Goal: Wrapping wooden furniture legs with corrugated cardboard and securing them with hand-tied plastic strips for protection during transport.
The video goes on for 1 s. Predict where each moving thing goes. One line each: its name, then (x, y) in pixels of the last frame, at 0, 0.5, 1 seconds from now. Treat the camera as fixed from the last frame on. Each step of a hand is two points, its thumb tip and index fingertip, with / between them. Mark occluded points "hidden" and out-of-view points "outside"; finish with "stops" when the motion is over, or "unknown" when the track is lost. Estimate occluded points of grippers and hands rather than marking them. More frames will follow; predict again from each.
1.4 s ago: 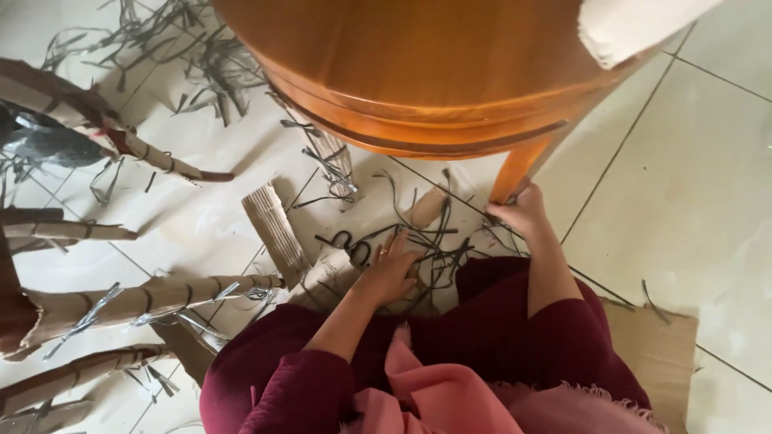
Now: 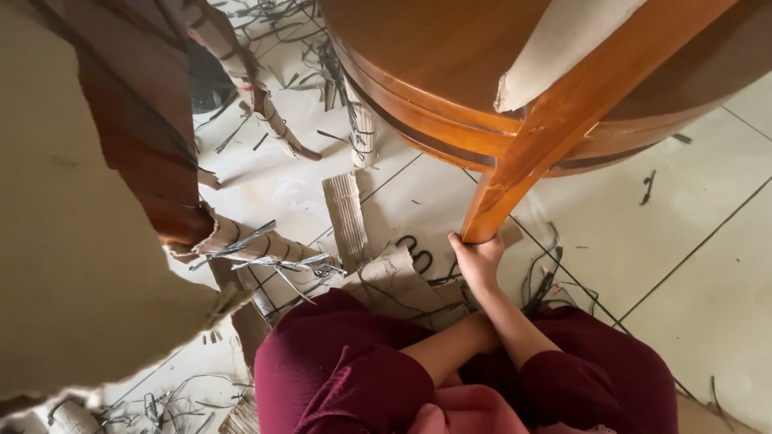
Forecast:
round polished wooden chair: (531, 96) (510, 114) (510, 114)
left hand: (492, 327)/(497, 323) (447, 360)/(448, 341) (463, 375)/(458, 376)
right hand: (450, 235)/(468, 230) (476, 285)/(487, 257) (439, 312)/(434, 293)

